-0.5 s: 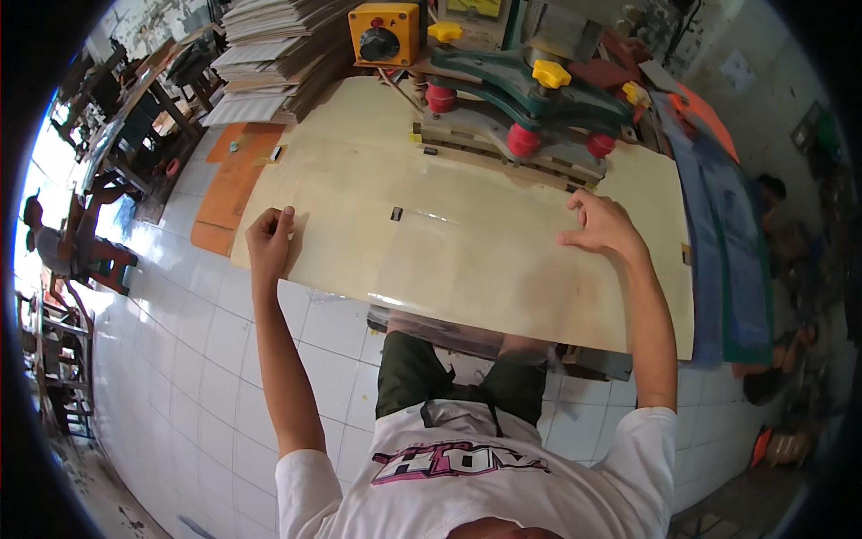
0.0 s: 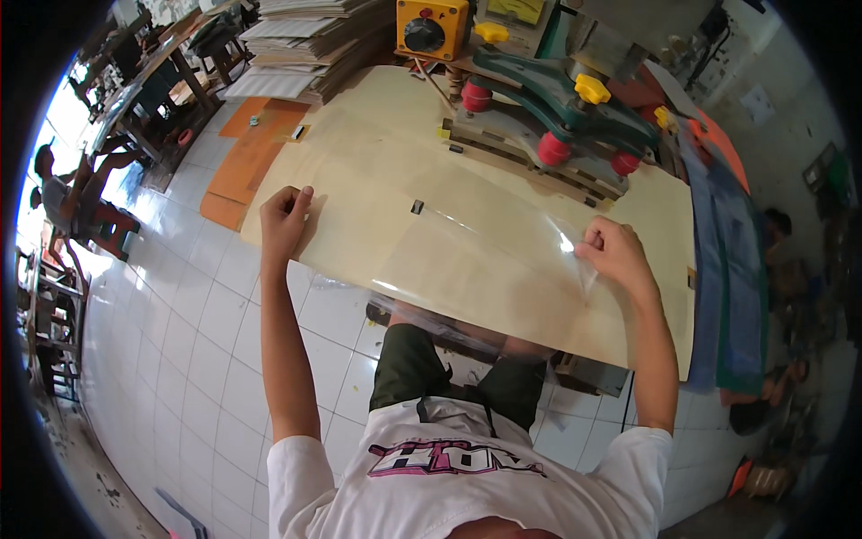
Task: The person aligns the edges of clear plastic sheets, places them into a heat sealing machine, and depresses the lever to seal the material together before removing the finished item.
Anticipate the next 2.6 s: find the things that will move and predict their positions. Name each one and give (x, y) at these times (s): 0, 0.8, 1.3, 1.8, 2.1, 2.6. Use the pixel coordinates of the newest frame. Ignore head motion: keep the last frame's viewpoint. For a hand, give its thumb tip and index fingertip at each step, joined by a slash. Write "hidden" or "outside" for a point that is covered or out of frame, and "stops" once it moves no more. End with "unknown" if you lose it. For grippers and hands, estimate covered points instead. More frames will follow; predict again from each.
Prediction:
clear plastic sheet: (438, 274) (512, 270) (584, 309) (560, 307) (562, 315) (553, 328)
left hand: (309, 187)/(305, 206) (471, 200)/(473, 171) (518, 222)/(499, 232) (487, 227)/(471, 237) (489, 225)/(472, 238) (539, 292)/(527, 285)
right hand: (580, 250)/(592, 245) (665, 298)/(670, 300) (708, 299)/(705, 314) (701, 291)/(695, 306) (703, 297)/(695, 311) (629, 293)/(626, 277)

